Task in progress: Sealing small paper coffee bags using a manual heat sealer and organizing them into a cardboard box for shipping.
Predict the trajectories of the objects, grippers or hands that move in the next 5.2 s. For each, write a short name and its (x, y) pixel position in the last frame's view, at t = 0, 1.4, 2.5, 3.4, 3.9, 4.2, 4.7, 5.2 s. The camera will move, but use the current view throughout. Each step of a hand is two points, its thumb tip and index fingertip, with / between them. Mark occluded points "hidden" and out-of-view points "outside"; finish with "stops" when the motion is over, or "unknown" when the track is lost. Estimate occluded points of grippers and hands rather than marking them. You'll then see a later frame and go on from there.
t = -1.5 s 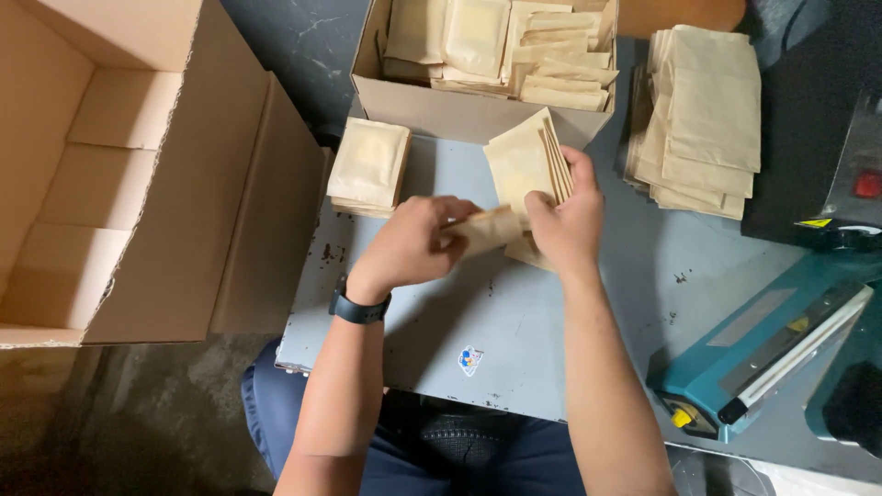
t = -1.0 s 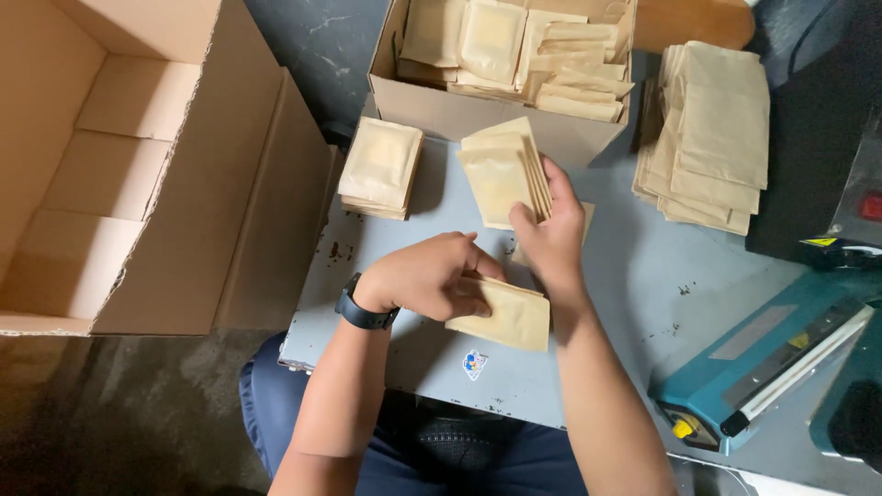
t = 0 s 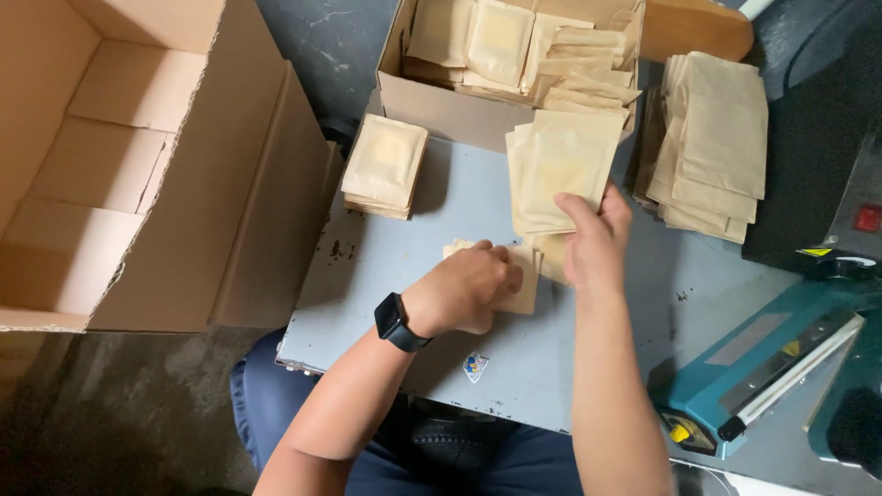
thick bunch of paper coffee bags: (562, 168) (478, 228) (478, 252) (456, 184) (445, 185) (452, 184) stops
single paper coffee bag: (551, 251) (551, 251) (551, 251) (551, 251) (551, 251) (551, 251) (551, 251) (568, 234)
left hand: (483, 313)/(499, 294) (502, 213)/(476, 158) (478, 213)/(489, 201) (361, 133)/(320, 123) (355, 136)/(317, 125) (356, 138)/(317, 124) (441, 177)/(431, 154) (491, 295)/(506, 261)
right hand: (554, 194)/(576, 168) (497, 204)/(472, 226) (498, 235)/(488, 236) (463, 183)/(472, 183) (451, 195)/(483, 186) (455, 192)/(498, 185) (548, 221)/(560, 210) (554, 254)/(599, 226)

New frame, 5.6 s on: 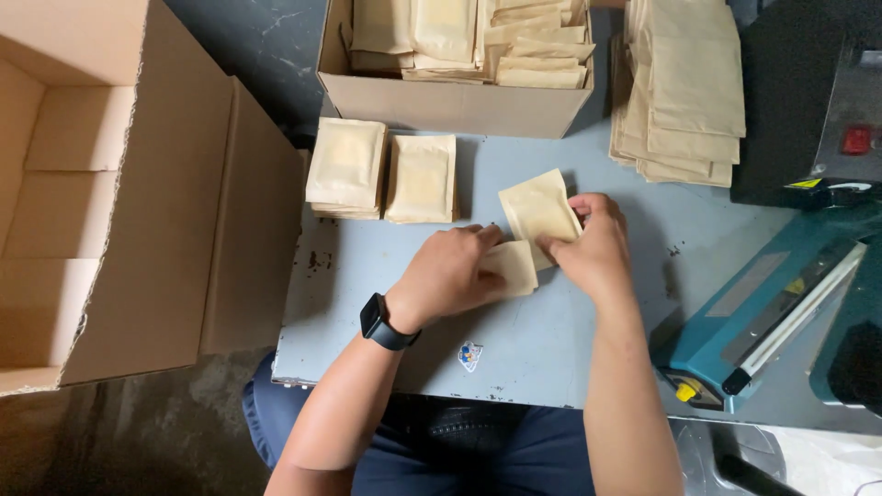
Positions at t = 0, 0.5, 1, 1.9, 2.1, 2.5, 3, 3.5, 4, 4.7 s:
thick bunch of paper coffee bags: (422, 178) (422, 178) (422, 178) (422, 178) (422, 178) (422, 178) (422, 178) (422, 178) (418, 176) (470, 167)
thin bunch of paper coffee bags: (496, 271) (493, 212) (482, 202) (478, 199) (508, 205) (559, 237) (547, 235) (556, 217) stops
single paper coffee bag: (542, 216) (594, 186) (577, 179) (529, 196) (519, 201) hidden hidden hidden hidden hidden
left hand: (494, 284)/(494, 251) (485, 205)/(473, 194) (463, 194)/(460, 185) (475, 197)/(459, 180) (482, 199)/(478, 177) (511, 248)/(536, 236) (524, 251)/(525, 251) (376, 162)/(358, 133) (280, 160)/(253, 130) (419, 176)/(394, 132)
right hand: (543, 244)/(574, 208) (607, 190)/(617, 177) (580, 201)/(596, 174) (522, 215)/(524, 201) (513, 220)/(516, 202) (549, 220)/(535, 199) (566, 221)/(555, 179) (571, 216)/(596, 184) (390, 191)/(450, 162) (432, 182)/(486, 155)

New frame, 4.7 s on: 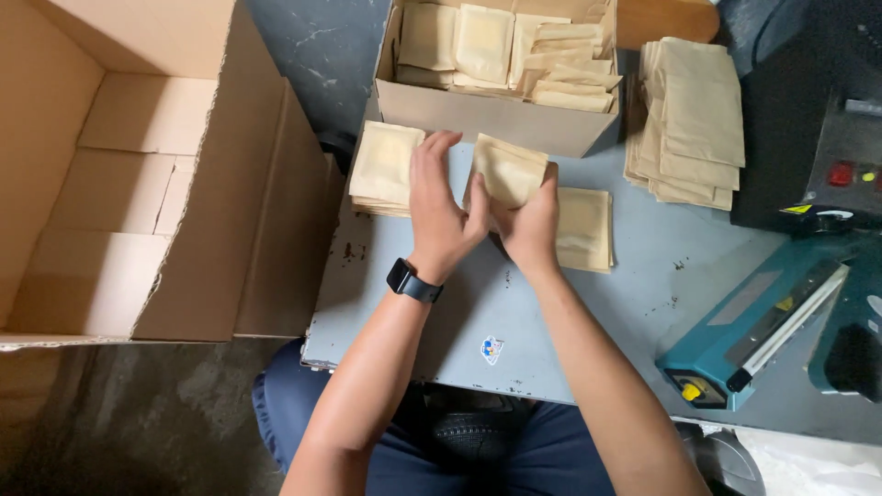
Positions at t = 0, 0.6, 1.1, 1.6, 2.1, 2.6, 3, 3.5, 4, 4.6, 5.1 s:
thick bunch of paper coffee bags: (507, 174) (509, 196) (514, 191) (469, 190) (456, 175) stops
thin bunch of paper coffee bags: (582, 229) (582, 229) (582, 229) (582, 229) (582, 229) (582, 229) (589, 218) (579, 220) (560, 217) (545, 215) (543, 218)
left hand: (471, 174)/(457, 132) (491, 215)/(492, 181) (499, 203)/(487, 136) (359, 136)/(319, 118) (361, 139)/(316, 119) (366, 140)/(327, 116) (380, 147)/(344, 117) (536, 211)/(527, 169) (535, 217)/(540, 209) (543, 215)/(534, 203) (534, 217)/(533, 199)
right hand: (472, 184)/(523, 164) (510, 224)/(523, 195) (507, 215)/(522, 176) (475, 203)/(507, 166) (463, 193)/(499, 155) (531, 208)/(590, 187) (568, 233)/(632, 207) (569, 223)/(623, 196) (548, 228)/(594, 188) (531, 230)/(548, 212) (554, 225)/(544, 211)

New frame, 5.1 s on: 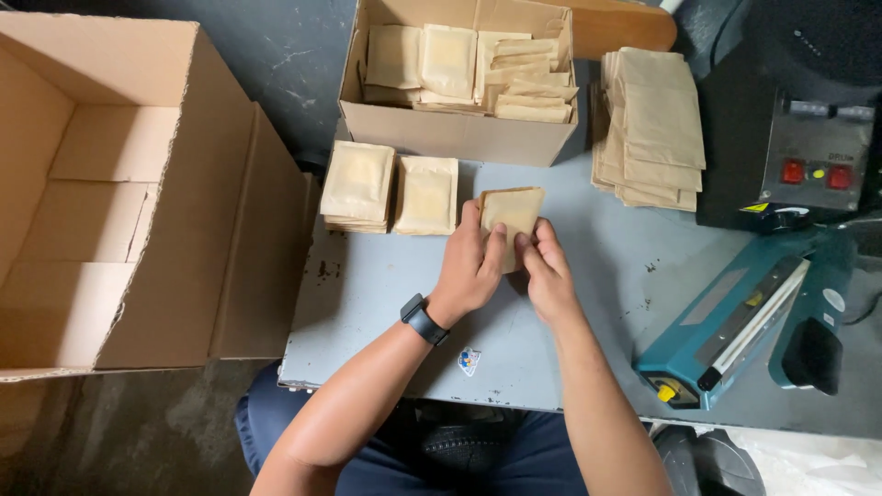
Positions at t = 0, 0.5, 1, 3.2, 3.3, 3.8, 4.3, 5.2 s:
thin bunch of paper coffee bags: (509, 226) (483, 204) (429, 187) (432, 195) stops
single paper coffee bag: hidden hidden hidden hidden hidden hidden (472, 93) (568, 285)
left hand: (497, 225)/(497, 208) (323, 163)/(298, 143) (307, 163)/(273, 146) (361, 172)/(333, 140) (364, 172)/(336, 138) (363, 168)/(340, 135) (405, 171)/(385, 140) (557, 277)/(559, 269)
right hand: (522, 232)/(513, 219) (498, 203)/(499, 195) (444, 182)/(465, 171) unknown

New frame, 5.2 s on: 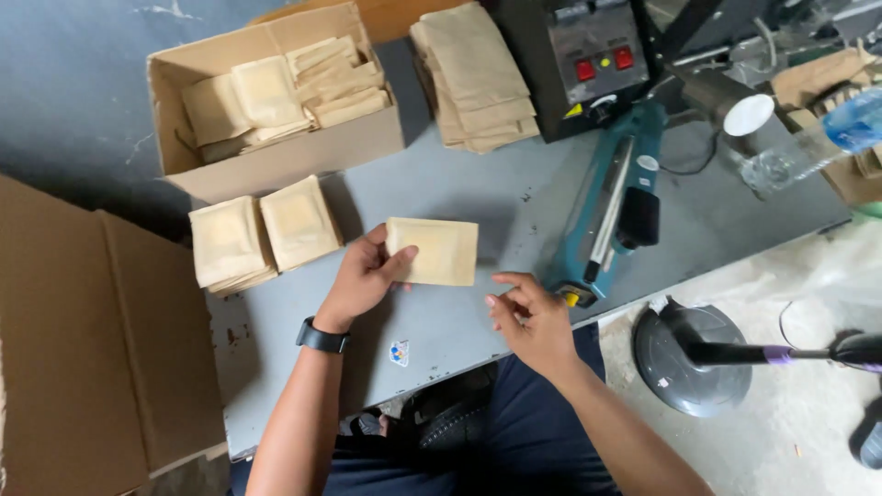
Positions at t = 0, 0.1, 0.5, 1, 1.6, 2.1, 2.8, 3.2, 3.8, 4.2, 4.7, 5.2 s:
single paper coffee bag: (431, 252) (431, 246) (548, 196) (570, 196) (573, 198) (568, 197) (567, 203) stops
teal heat sealer press arm: (641, 179) (641, 179) (641, 179) (641, 179) (641, 179) (626, 194) (618, 199) stops
left hand: (417, 249)/(418, 241) (416, 240)/(416, 230) (527, 179)/(522, 169) (571, 184)/(549, 166) (563, 185)/(544, 163) (563, 187)/(545, 165) (560, 192)/(550, 176) (552, 190)/(548, 183) (554, 193)/(548, 185) (556, 194)/(550, 185) (556, 196)/(551, 187) (564, 198)/(553, 184)
right hand: (489, 296)/(494, 284) (526, 309)/(527, 296) (634, 307)/(630, 301) (674, 298)/(670, 295) (664, 136)/(660, 133) (602, 155)/(642, 135) (599, 188)/(637, 139) (606, 189)/(638, 139) stops

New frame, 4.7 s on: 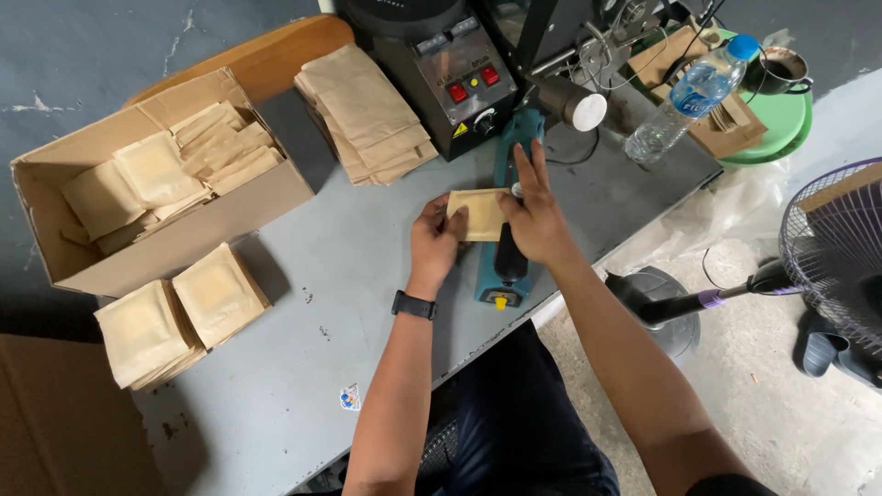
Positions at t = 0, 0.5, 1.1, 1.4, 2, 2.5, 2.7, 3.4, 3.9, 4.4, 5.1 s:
single paper coffee bag: (478, 215) (477, 214) (475, 217) (453, 223) (482, 215) (474, 209) (475, 210) (477, 209) stops
teal heat sealer press arm: (518, 200) (519, 200) (523, 191) (527, 183) (531, 183) (524, 193) (520, 197) stops
left hand: (461, 208)/(457, 200) (468, 209)/(458, 198) (471, 216)/(459, 196) (447, 220)/(436, 212) (476, 236)/(478, 204) (467, 218)/(464, 194) (470, 219)/(465, 194) (465, 219)/(448, 182) (468, 221)/(449, 186) stops
right hand: (502, 193)/(516, 146) (504, 191)/(517, 143) (495, 184)/(520, 144) (491, 167)/(520, 136) (488, 166)/(524, 129) (486, 183)/(525, 139) (487, 191)/(522, 144) (494, 197)/(521, 147) stops

